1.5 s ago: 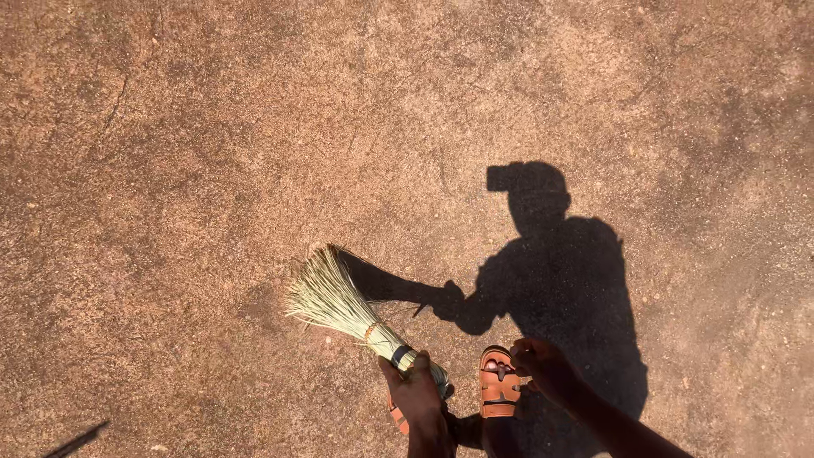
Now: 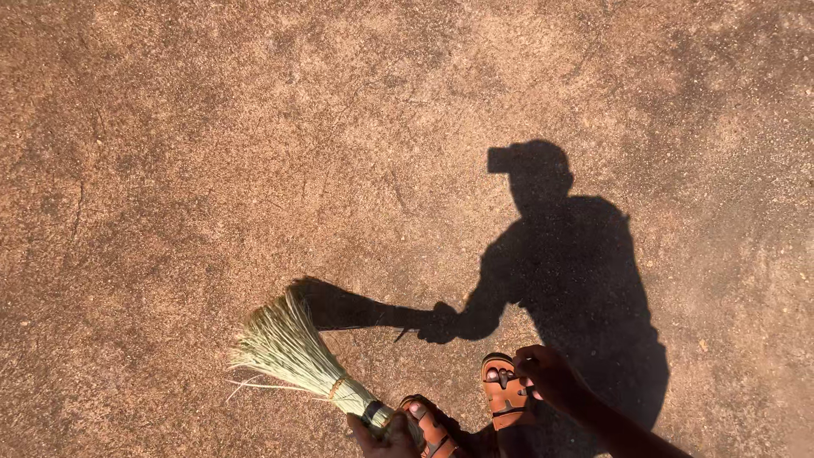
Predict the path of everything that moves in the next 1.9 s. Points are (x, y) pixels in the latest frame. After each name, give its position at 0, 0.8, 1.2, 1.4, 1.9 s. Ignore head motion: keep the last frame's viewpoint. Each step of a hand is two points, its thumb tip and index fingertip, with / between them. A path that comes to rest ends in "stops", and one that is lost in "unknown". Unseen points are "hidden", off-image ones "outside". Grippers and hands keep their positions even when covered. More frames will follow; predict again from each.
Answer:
short straw hand broom: (324, 377) (476, 291) (215, 408) (262, 369) (424, 269)
left hand: (397, 411)/(350, 413) (475, 368)/(458, 335) (300, 385)/(265, 405) (323, 361)/(305, 372) (436, 341)/(401, 316)
right hand: (522, 363)/(519, 365) (537, 353)/(531, 358) (511, 351)/(511, 353) (509, 348)/(511, 356) (508, 349)/(505, 347)

